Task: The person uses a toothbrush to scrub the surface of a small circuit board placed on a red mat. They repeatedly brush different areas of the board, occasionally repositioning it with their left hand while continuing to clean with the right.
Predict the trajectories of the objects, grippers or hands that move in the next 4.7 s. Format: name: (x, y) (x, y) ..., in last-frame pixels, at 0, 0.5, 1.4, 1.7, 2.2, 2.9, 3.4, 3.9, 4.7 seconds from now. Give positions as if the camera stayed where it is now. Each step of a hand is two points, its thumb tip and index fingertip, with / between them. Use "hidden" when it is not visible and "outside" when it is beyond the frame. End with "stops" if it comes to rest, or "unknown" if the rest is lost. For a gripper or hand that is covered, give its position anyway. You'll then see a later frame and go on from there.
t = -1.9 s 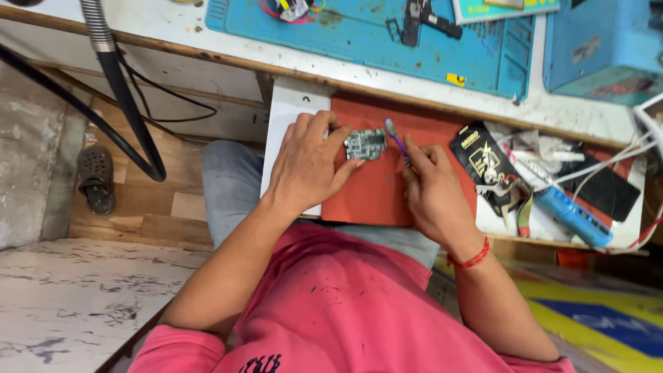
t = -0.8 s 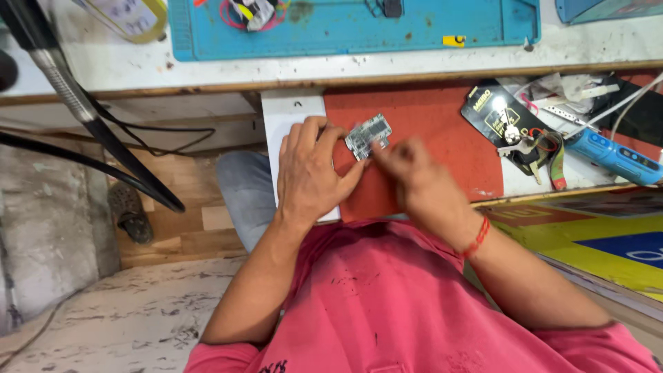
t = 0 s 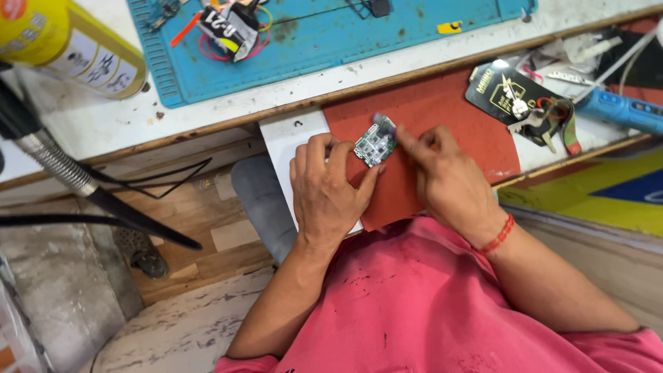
purple toothbrush: (392, 128) (396, 125) (376, 154) (375, 158) (371, 159) (367, 163) (369, 143) (376, 153) (391, 153)
left hand: (378, 172)/(353, 148) (381, 172)/(353, 145) (371, 169)/(352, 145) (371, 170)/(345, 134) (371, 172)/(349, 141) (372, 172)/(346, 135) (373, 172)/(345, 134) (375, 171)/(346, 129) (376, 170)/(351, 149)
right hand: (421, 163)/(398, 129) (426, 160)/(403, 123) (421, 185)/(384, 157) (423, 189)/(385, 159) (419, 180)/(376, 159) (423, 168)/(374, 160) (422, 164)/(375, 142) (422, 178)/(380, 150) (428, 183)/(395, 152)

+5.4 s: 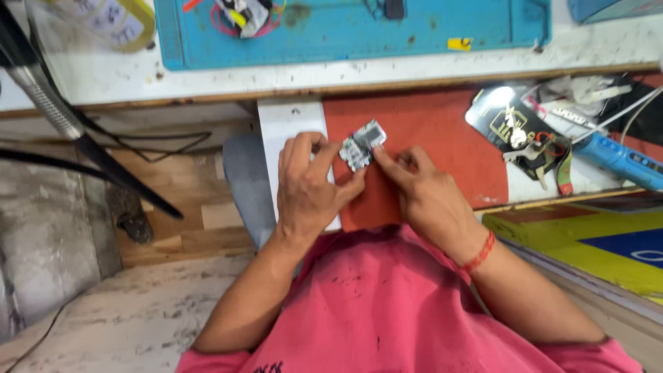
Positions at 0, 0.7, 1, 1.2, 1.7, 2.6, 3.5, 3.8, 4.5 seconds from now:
purple toothbrush: (371, 148) (377, 148) (375, 154) (378, 152) (384, 142) (385, 138) (388, 137) (372, 150) (376, 141)
right hand: (406, 185)/(375, 147) (412, 187)/(383, 150) (416, 191)/(381, 154) (416, 191)/(384, 155) (420, 184)/(390, 145) (415, 177)/(391, 139) (418, 170)/(394, 131) (410, 185)/(377, 150) (410, 172)/(381, 137)

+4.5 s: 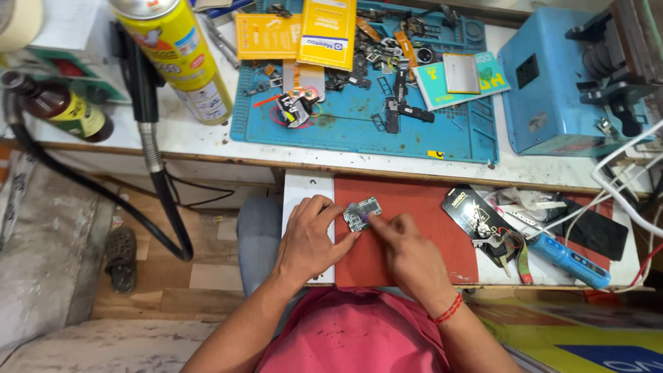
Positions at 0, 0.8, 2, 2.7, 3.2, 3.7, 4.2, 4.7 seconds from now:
purple toothbrush: (368, 217) (359, 217) (370, 206) (366, 213) (354, 227) (371, 220) (366, 218) (356, 216)
left hand: (355, 234)/(344, 210) (355, 232)/(341, 208) (350, 239)/(336, 217) (354, 237)/(338, 217) (352, 237)/(339, 215) (352, 234)/(337, 214) (349, 236)/(334, 215) (347, 238)/(333, 218)
right hand: (393, 244)/(372, 214) (395, 240)/(363, 213) (396, 237)/(375, 208) (393, 241)/(372, 214) (381, 255)/(360, 230) (394, 251)/(374, 221) (394, 249)/(371, 221) (385, 246)/(359, 217)

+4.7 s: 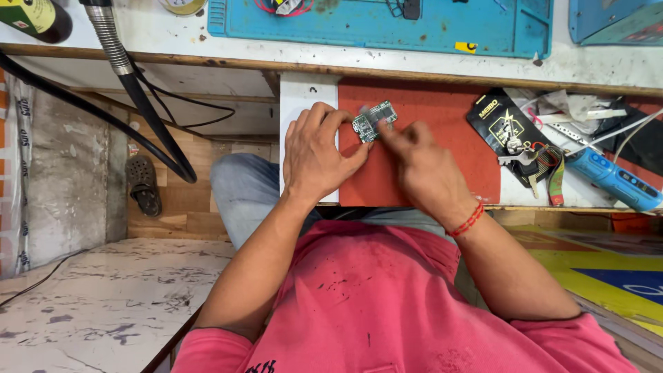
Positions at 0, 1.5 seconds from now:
purple toothbrush: (377, 122) (380, 138)

